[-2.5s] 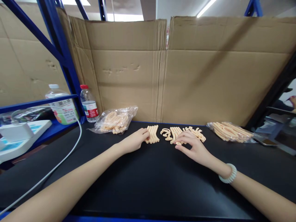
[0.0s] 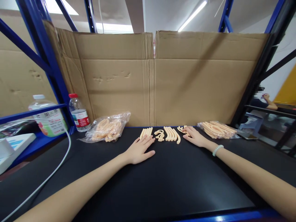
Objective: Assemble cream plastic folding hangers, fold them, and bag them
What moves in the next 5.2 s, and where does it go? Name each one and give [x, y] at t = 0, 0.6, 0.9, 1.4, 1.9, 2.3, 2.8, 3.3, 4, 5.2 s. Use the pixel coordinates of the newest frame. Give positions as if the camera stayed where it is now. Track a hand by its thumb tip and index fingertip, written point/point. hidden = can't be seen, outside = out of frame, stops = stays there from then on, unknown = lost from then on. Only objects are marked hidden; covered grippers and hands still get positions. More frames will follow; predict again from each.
cream plastic hanger hook: hidden hidden hidden hidden hidden hidden hidden hidden [157, 125] [167, 124]
left hand: [155, 152]/[156, 140] [153, 151]/[154, 139] [151, 151]/[154, 141] [151, 152]/[154, 143] [151, 151]/[154, 142] [150, 150]/[153, 141] [144, 145]/[144, 135] [143, 143]/[145, 139] [143, 140]/[144, 142] [160, 149]/[156, 149]
right hand: [184, 135]/[182, 133] [186, 135]/[184, 132] [187, 134]/[184, 134] [186, 134]/[184, 134] [186, 134]/[184, 134] [185, 135]/[183, 135] [182, 136]/[180, 136] [163, 142]/[159, 136] [163, 133]/[159, 135] [169, 136]/[171, 137]

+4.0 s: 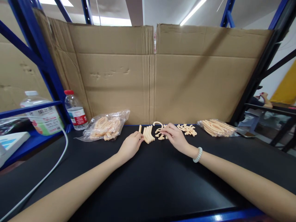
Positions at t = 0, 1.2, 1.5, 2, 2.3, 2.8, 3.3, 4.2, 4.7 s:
cream plastic hanger arm: [140, 131] [147, 132] [148, 136] [148, 138] [147, 139] [148, 141] [145, 146] [146, 151] [147, 150]
cream plastic hanger hook: [158, 123] [167, 122] [171, 133] [169, 138] [168, 141] [166, 141] [165, 144] [166, 141] [165, 143]
left hand: [142, 138]/[144, 140] [161, 148]/[157, 147] [160, 148]/[147, 144] [161, 150]/[154, 141] [161, 150]/[155, 145] [162, 152]/[157, 148] [161, 151]/[155, 151] [163, 154]/[155, 157] [163, 156]/[154, 156]
right hand: [163, 131]/[159, 133] [170, 134]/[172, 135] [168, 141]/[175, 142] [170, 137]/[169, 143] [166, 143]/[170, 143] [163, 148]/[163, 141] [163, 148]/[163, 150] [162, 149]/[165, 150] [162, 150]/[166, 151]

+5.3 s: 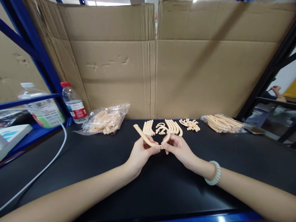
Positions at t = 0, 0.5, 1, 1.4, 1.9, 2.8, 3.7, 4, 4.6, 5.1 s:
cream plastic hanger arm: [145, 138] [144, 137] [143, 135] [152, 127] [146, 135] [150, 136] [148, 136] [150, 133] [146, 133] [146, 135]
cream plastic hanger hook: [167, 138] [154, 132] [158, 130] [172, 118] [160, 127] [162, 136] [162, 132] [162, 128] [163, 128] [168, 124]
cream plastic hanger arm: [180, 128] [181, 134] [181, 131] [188, 112] [172, 121] [173, 129] [166, 130] [168, 129] [177, 156] [174, 144]
left hand: [163, 146]/[153, 143] [164, 143]/[158, 143] [163, 143]/[162, 142] [181, 140]/[177, 141] [167, 145]/[163, 142] [169, 148]/[165, 145] [168, 146]/[161, 145] [168, 146]/[163, 144] [164, 142]/[160, 141] [154, 132]/[152, 133]
right hand: [160, 144]/[165, 146] [177, 130]/[176, 132] [181, 135]/[179, 137] [190, 113]/[188, 112] [176, 128]/[176, 128] [170, 142]/[167, 141] [165, 145]/[167, 145] [169, 141]/[168, 132] [179, 142]/[174, 135] [176, 146]/[178, 149]

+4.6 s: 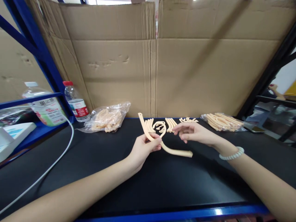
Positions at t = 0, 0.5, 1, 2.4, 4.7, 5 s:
cream plastic hanger arm: [146, 131] [146, 132] [150, 158] [155, 143] [150, 144] [150, 144]
cream plastic hanger hook: [163, 125] [168, 122] [163, 133] stops
cream plastic hanger arm: [176, 152] [174, 141] [176, 149] [178, 144] stops
left hand: [164, 139]/[160, 139] [154, 130]/[152, 131] [153, 155]/[154, 150] [153, 144]/[157, 142] [139, 127]/[142, 128] [141, 132]/[146, 130]
right hand: [179, 139]/[173, 132] [176, 143]/[177, 146] [181, 150]/[178, 151] unknown

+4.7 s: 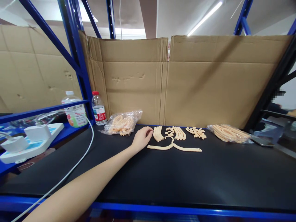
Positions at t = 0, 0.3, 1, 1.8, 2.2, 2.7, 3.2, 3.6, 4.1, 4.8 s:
cream plastic hanger arm: [154, 134] [155, 135] [155, 133] [153, 126] [161, 130] [160, 136] [161, 140] [161, 140] [162, 142] [159, 137]
cream plastic hanger hook: hidden hidden [169, 130] [180, 121] [180, 134] [182, 135] [178, 137] [177, 138] [178, 137] [179, 136]
left hand: [151, 132]/[153, 133] [152, 136]/[156, 135] [150, 136]/[157, 136] [152, 129]/[155, 129] [167, 138]/[163, 136] [171, 142]/[166, 140] [171, 144]/[169, 144] [171, 144]/[169, 145] [173, 146]/[170, 147] [174, 144]/[167, 136]

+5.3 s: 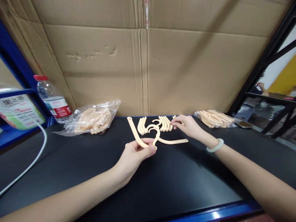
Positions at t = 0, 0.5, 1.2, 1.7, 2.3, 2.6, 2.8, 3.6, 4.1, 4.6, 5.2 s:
cream plastic hanger arm: [137, 137] [137, 137] [136, 137] [134, 137] [135, 140] [136, 139] [134, 138] [134, 135] [132, 129] [138, 134] [145, 149]
cream plastic hanger hook: [157, 131] [157, 130] [155, 130] [153, 132] [147, 138] [148, 140] [147, 139] [147, 133] [147, 121] [160, 118] [160, 130]
cream plastic hanger arm: [170, 124] [169, 121] [155, 120] [157, 120] [163, 129] [162, 130] [160, 130] [160, 131] [169, 132] [175, 134] [170, 146]
left hand: [157, 147]/[155, 143] [158, 147]/[155, 142] [157, 146]/[154, 143] [157, 147]/[152, 144] [157, 148]/[152, 145] [158, 152]/[154, 149] [158, 151]/[152, 148] [155, 147]/[148, 145] [151, 138]/[146, 136] [136, 134]/[133, 130] [134, 145]/[130, 149]
right hand: [172, 123]/[170, 126] [173, 128]/[170, 130] [164, 126]/[162, 127] [160, 136]/[158, 131] [157, 142]/[155, 139] [156, 145]/[155, 143] [155, 145]/[155, 144] [153, 149]/[155, 146] [163, 136]/[165, 134] [182, 135]/[184, 131] [179, 146]/[182, 142]

